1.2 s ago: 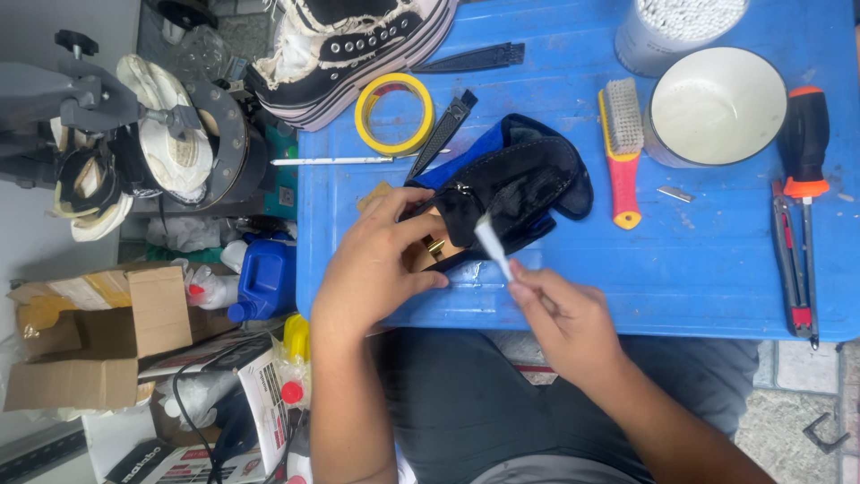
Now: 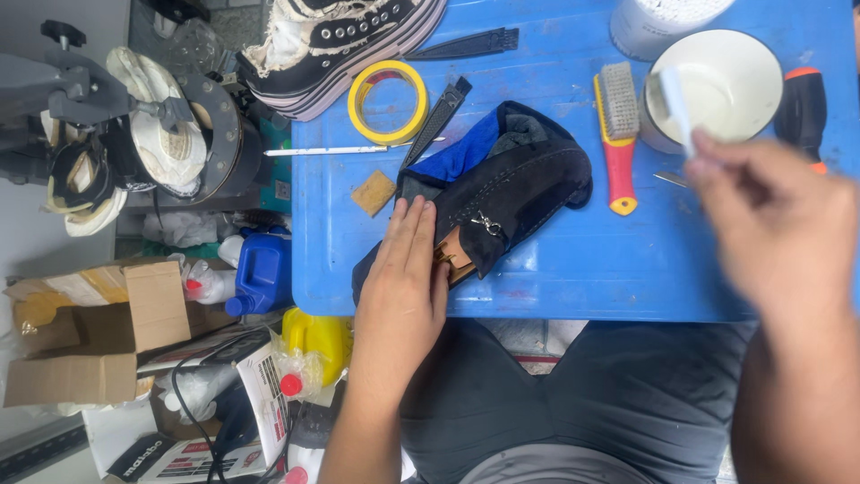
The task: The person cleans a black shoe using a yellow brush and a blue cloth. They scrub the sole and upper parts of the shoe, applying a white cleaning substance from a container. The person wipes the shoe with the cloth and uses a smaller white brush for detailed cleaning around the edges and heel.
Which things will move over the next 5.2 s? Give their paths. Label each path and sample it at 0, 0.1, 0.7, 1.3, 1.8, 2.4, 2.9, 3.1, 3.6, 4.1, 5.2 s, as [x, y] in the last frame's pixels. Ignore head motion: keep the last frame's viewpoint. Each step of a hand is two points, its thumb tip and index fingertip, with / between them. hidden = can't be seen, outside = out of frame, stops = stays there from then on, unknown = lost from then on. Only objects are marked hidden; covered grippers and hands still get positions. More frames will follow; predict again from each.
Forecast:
black suede loafer: [481, 215] [482, 216] [483, 216] [487, 215] [484, 211] [471, 217] [520, 226] [507, 230] [508, 238] [477, 234] [475, 229]
small white toothbrush: [684, 128] [626, 193] [554, 216] [610, 196] [616, 207] [714, 189] [762, 252] [752, 273] [588, 306] [535, 321] [788, 106]
left hand: [439, 265]/[427, 203] [442, 263]/[431, 205] [441, 262]/[433, 206] [442, 261]/[435, 203] [435, 263]/[432, 199] [444, 255]/[438, 213] [424, 252]/[452, 184] [442, 210]/[512, 172] [474, 181]/[555, 191] [464, 199]/[526, 218] [455, 130]/[460, 104]
right hand: [687, 172]/[695, 151] [635, 221]/[638, 204] [572, 239]/[571, 218] [612, 221]/[618, 204] [630, 238]/[633, 216] [701, 238]/[725, 206] [759, 269]/[718, 291] [729, 297]/[697, 305] [559, 347]/[555, 320] [508, 364]/[510, 346] [816, 131]/[825, 120]

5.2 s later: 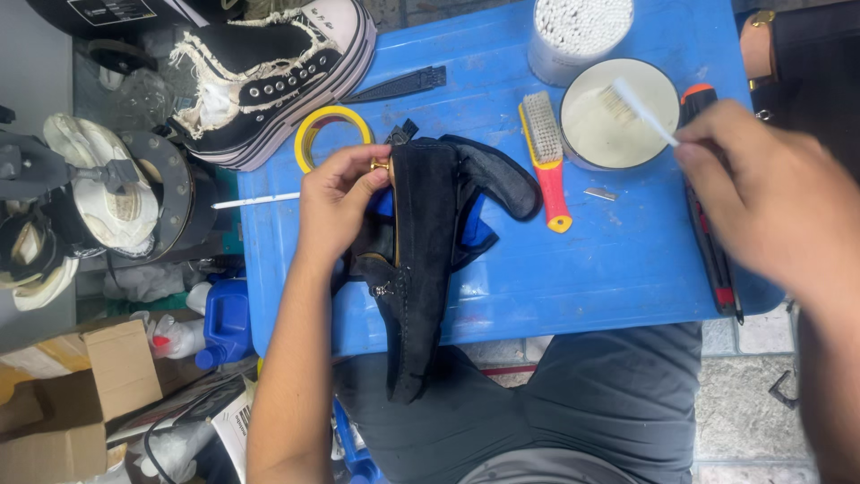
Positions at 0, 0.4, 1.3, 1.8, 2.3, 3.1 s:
black suede loafer: [418, 262] [432, 259] [428, 268] stops
small white toothbrush: [658, 128] [626, 113] [488, 229] [475, 172] [511, 188] [622, 125]
left hand: [386, 173]/[386, 148] [423, 166]/[429, 152] [428, 166]/[428, 164] stops
right hand: [682, 149]/[691, 137] [651, 123]/[658, 119] [527, 247]/[507, 225] [508, 196]/[495, 176] [561, 208]/[546, 191] [642, 140]/[638, 119]

